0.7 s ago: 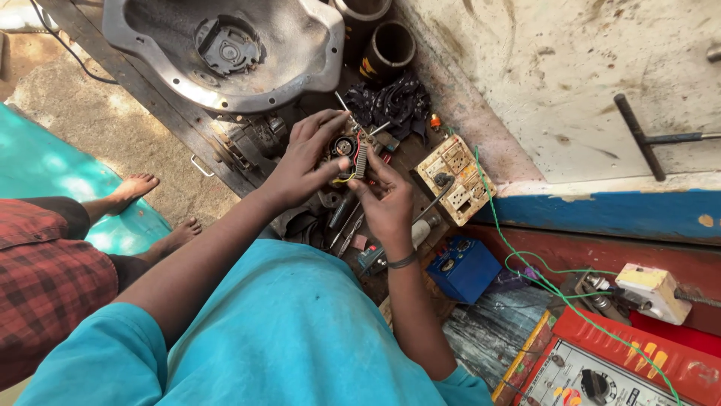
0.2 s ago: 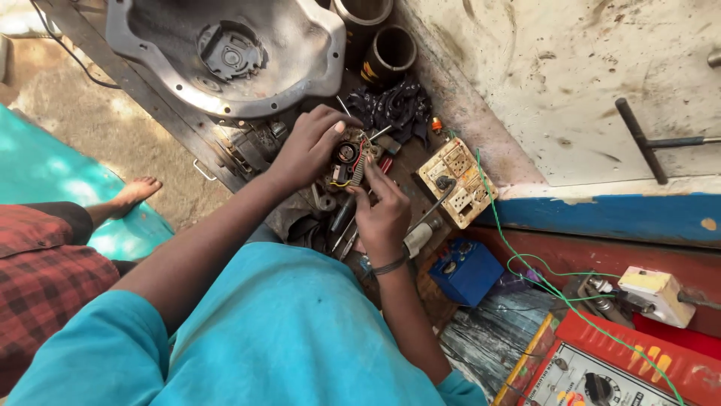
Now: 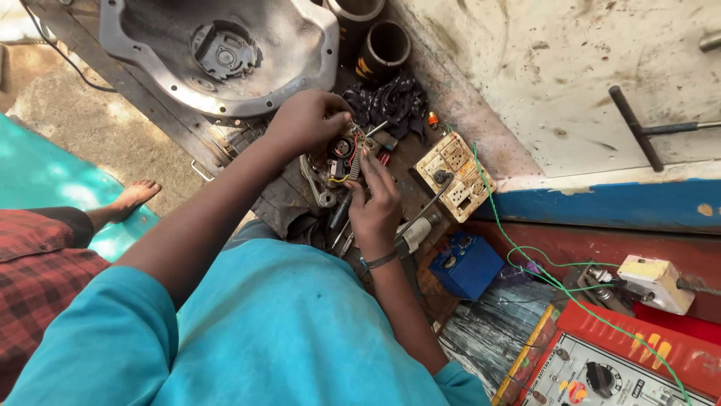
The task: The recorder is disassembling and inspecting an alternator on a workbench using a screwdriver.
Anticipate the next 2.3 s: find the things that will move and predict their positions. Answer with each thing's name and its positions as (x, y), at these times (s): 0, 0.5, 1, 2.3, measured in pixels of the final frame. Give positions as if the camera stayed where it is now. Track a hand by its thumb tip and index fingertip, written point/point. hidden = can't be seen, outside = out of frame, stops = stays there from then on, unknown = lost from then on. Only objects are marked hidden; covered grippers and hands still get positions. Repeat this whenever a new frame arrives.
left hand: (347, 118)/(348, 112) (348, 120)/(341, 116) (345, 118)/(340, 114) (332, 122)/(325, 116)
right hand: (352, 183)/(363, 153) (357, 181)/(368, 147) (360, 178)/(360, 147) (362, 176)/(352, 166)

